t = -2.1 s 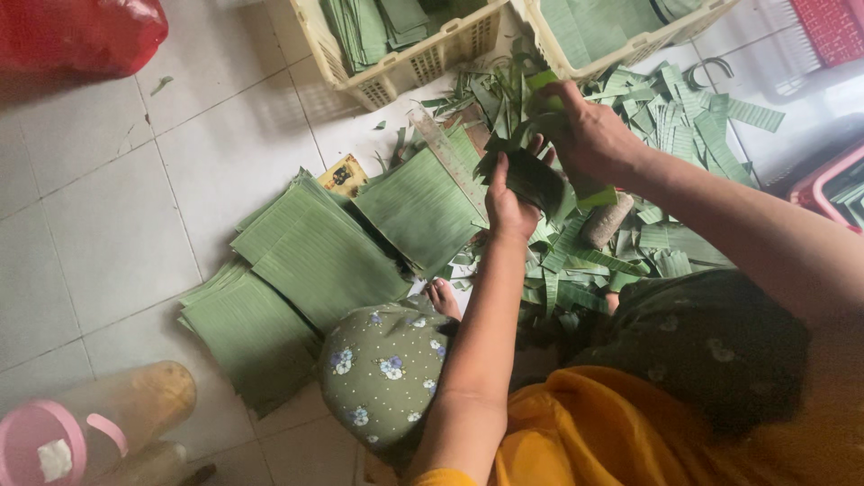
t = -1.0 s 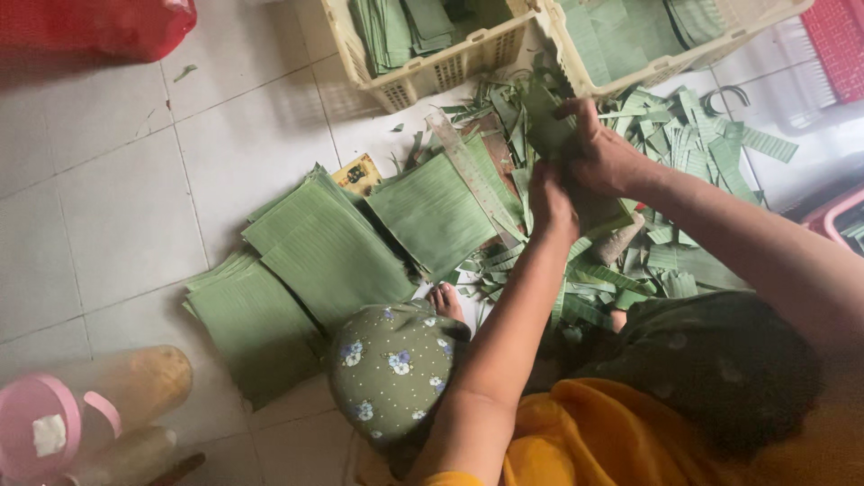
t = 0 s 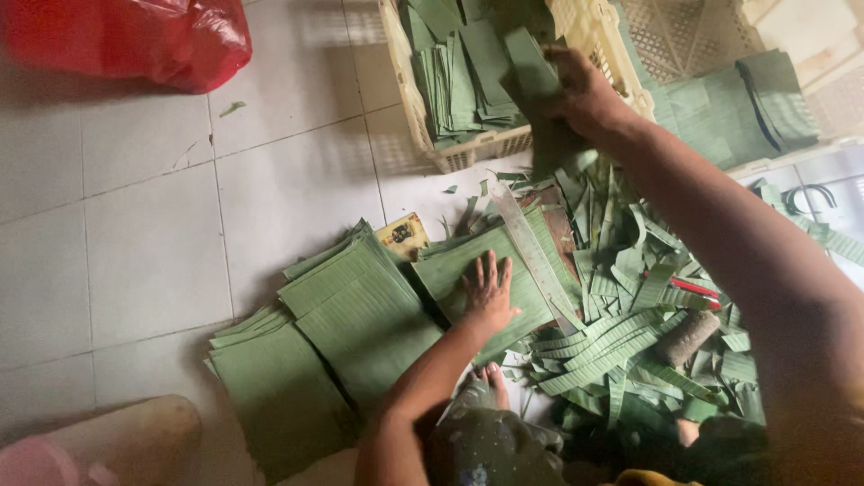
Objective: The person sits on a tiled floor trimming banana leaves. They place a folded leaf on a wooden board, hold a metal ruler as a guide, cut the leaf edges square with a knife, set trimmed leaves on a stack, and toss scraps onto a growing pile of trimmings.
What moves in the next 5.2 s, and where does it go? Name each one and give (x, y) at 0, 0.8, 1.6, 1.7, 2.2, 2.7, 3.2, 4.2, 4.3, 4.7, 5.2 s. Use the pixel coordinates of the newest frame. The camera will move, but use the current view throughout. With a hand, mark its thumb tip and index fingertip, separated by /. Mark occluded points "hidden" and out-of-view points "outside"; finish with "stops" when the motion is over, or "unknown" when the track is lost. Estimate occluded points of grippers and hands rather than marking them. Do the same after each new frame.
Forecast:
metal ruler: (536, 257) (536, 257) (536, 257) (536, 257) (536, 257) (536, 257) (536, 257) (536, 257) (536, 257) (640, 230) (630, 259)
bundle of narrow banana leaf strips: (543, 101) (474, 108) stops
handful of thin leaf trimmings: (560, 257) (555, 245) (638, 239) (642, 243) hidden hidden hidden hidden hidden hidden hidden
right hand: (529, 106)/(535, 42) (548, 249)/(567, 249) (649, 250)/(654, 254) (695, 269)/(721, 265) (684, 283)/(689, 282) (704, 343)/(734, 332) (737, 433)/(795, 417) (561, 381)/(579, 358) (553, 325)/(569, 283) (643, 308)/(673, 279) (524, 256)/(548, 250)

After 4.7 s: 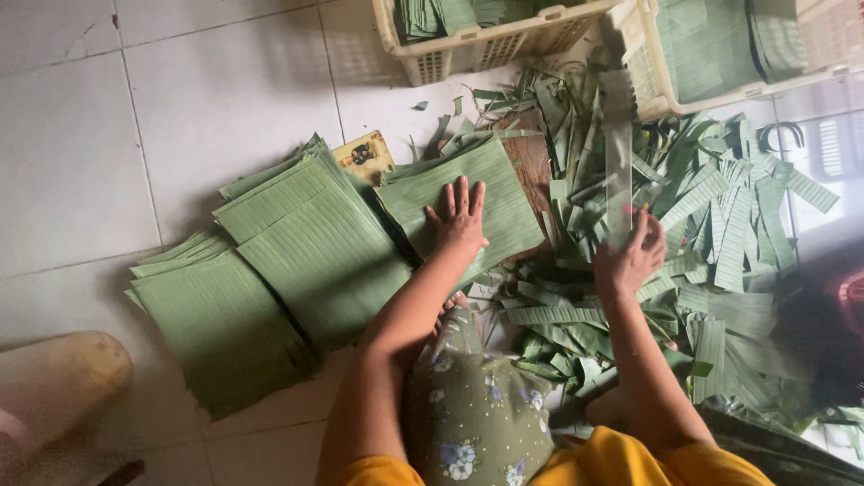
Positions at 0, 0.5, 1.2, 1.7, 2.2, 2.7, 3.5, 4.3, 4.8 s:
metal ruler: (617, 155) (608, 181) stops
red-handled knife: (635, 212) (635, 212) (635, 212) (635, 212) (635, 212) (635, 212) (693, 214) (534, 154) (553, 173)
stack of banana leaf sheets: (459, 212) (455, 214) (452, 207) (454, 204) (454, 206) (468, 204) stops
left hand: (485, 243)/(480, 182) (480, 250)/(471, 190) (482, 264)/(458, 196) (483, 265)/(458, 197) (482, 253)/(460, 198) (495, 242)/(484, 187) (499, 239)/(493, 174) stops
right hand: (607, 241)/(640, 211) (492, 183)/(517, 180) (481, 207)/(507, 186) (482, 209)/(505, 183) (491, 210)/(509, 187) (512, 201)/(534, 177) (664, 209)/(687, 206) (522, 179)/(533, 173) (539, 195)/(552, 194)

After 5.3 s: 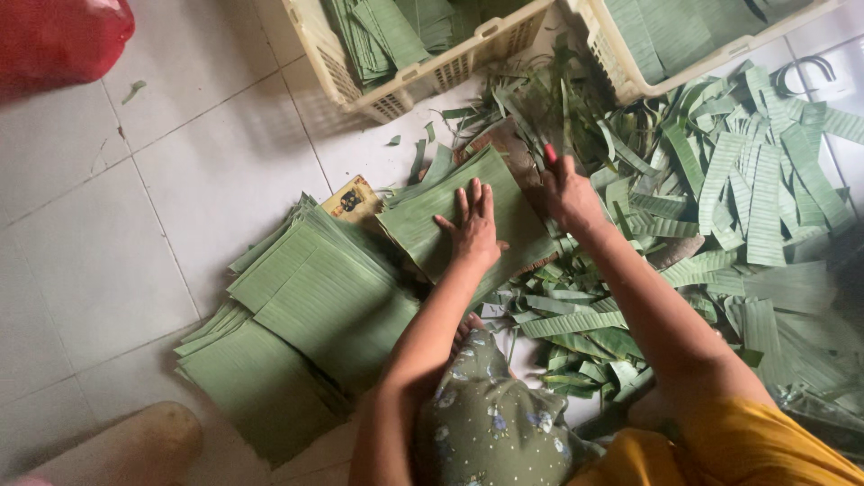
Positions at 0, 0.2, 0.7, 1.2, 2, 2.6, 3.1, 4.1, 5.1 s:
metal ruler: hidden hidden hidden hidden (515, 212) (493, 234) (490, 233) (490, 235) (484, 246)
red-handled knife: (549, 153) (555, 152) (475, 131) (820, 195) (586, 282) (553, 283) (548, 283) (547, 283) (562, 271)
left hand: (505, 246)/(484, 184) (504, 246)/(484, 185) (509, 247)/(488, 190) (509, 242)/(486, 199) (494, 248)/(478, 205) (505, 260)/(479, 202) stops
right hand: (544, 172)/(557, 169) (548, 166)/(556, 163) (486, 128)/(475, 117) (819, 200)/(822, 173) (573, 299)/(563, 282) (541, 294)/(542, 286) (536, 292)/(544, 289) (535, 292)/(542, 288) (548, 279)/(565, 260)

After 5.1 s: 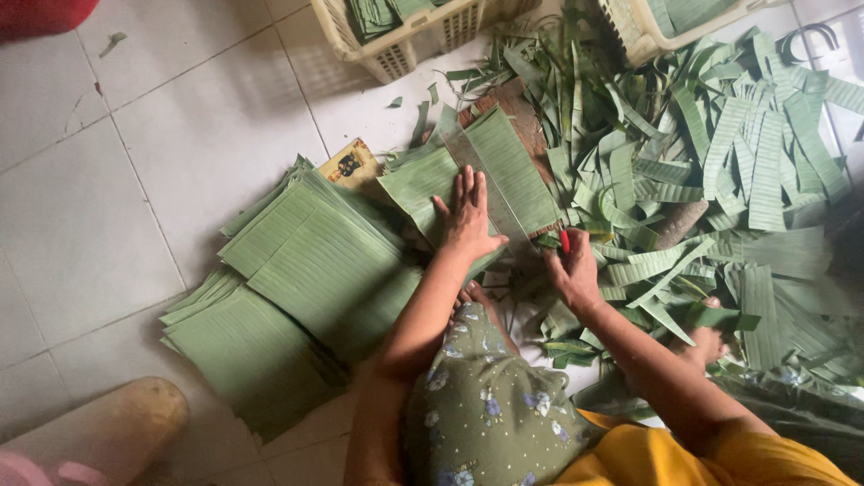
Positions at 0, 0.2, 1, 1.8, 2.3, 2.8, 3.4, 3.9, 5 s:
red-handled knife: (564, 240) (535, 199) (485, 162) (522, 226) (545, 261) (511, 190) (480, 155) (538, 248) (483, 161)
right hand: (549, 249)/(566, 231) (527, 221)/(538, 203) (481, 181)/(490, 175) (522, 244)/(536, 238) (547, 280)/(560, 274) (512, 210)/(524, 201) (473, 169)/(491, 165) (540, 266)/(553, 258) (477, 170)/(494, 172)

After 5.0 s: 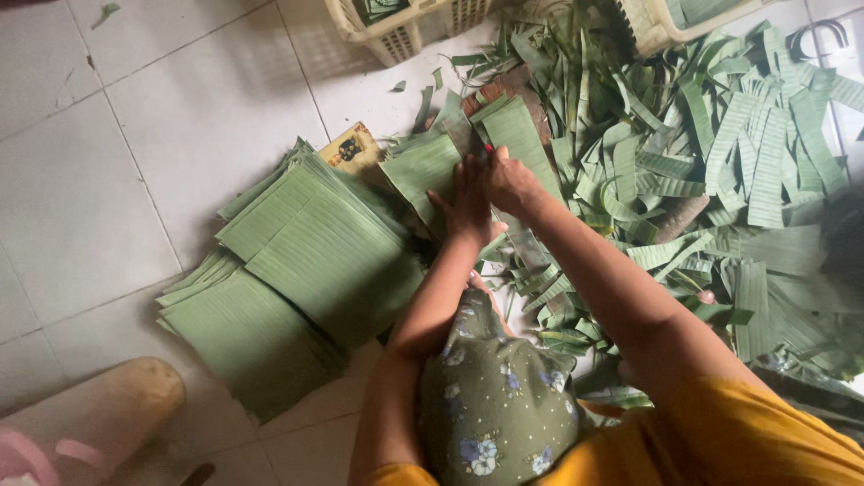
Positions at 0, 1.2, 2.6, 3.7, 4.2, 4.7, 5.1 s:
red-handled knife: (489, 147) (543, 317) stops
bundle of wide rectangular banana leaf pieces: (521, 151) (519, 158) (554, 118) outside outside outside outside
left hand: (503, 229)/(485, 161) (506, 228)/(481, 158) (505, 232)/(480, 167) (546, 83)/(507, 51) (541, 110)/(509, 76) (541, 117)/(512, 81) (542, 109)/(512, 73)
right hand: (481, 156)/(497, 159) (506, 151)/(538, 111) (543, 136)/(571, 81) outside outside outside outside

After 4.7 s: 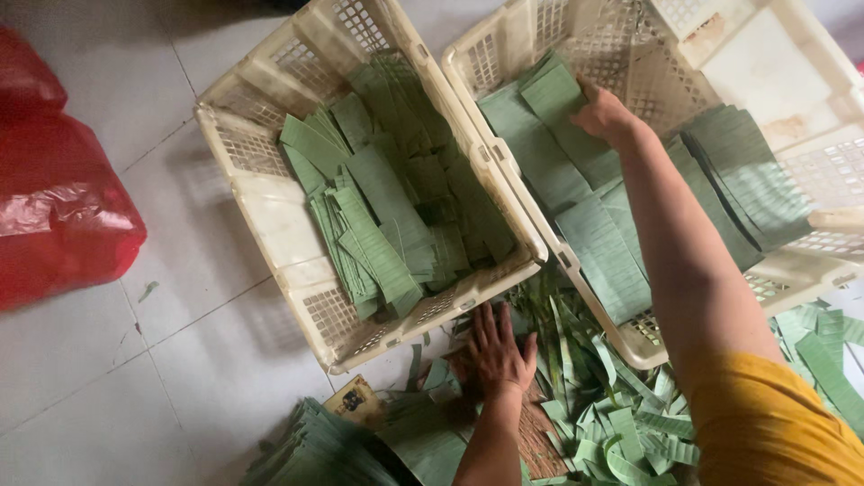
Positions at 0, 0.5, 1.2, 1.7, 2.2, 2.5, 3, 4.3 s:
stack of banana leaf sheets: (429, 443) (429, 443) (429, 443) (429, 443) (429, 443) (446, 439) (452, 429) (491, 402)
left hand: (535, 333)/(501, 300) (535, 327)/(499, 295) (541, 331)/(502, 277) (490, 441)/(457, 400) (490, 421)/(453, 390) (487, 422)/(451, 391) (485, 427)/(448, 392) (495, 423)/(475, 393)
right hand: (562, 111)/(562, 62) (566, 83)/(614, 38) (694, 365)/(719, 336) outside/(527, 457) (583, 433)/(582, 414) (497, 416)/(500, 393) (480, 415)/(495, 378) (525, 389)/(534, 359)

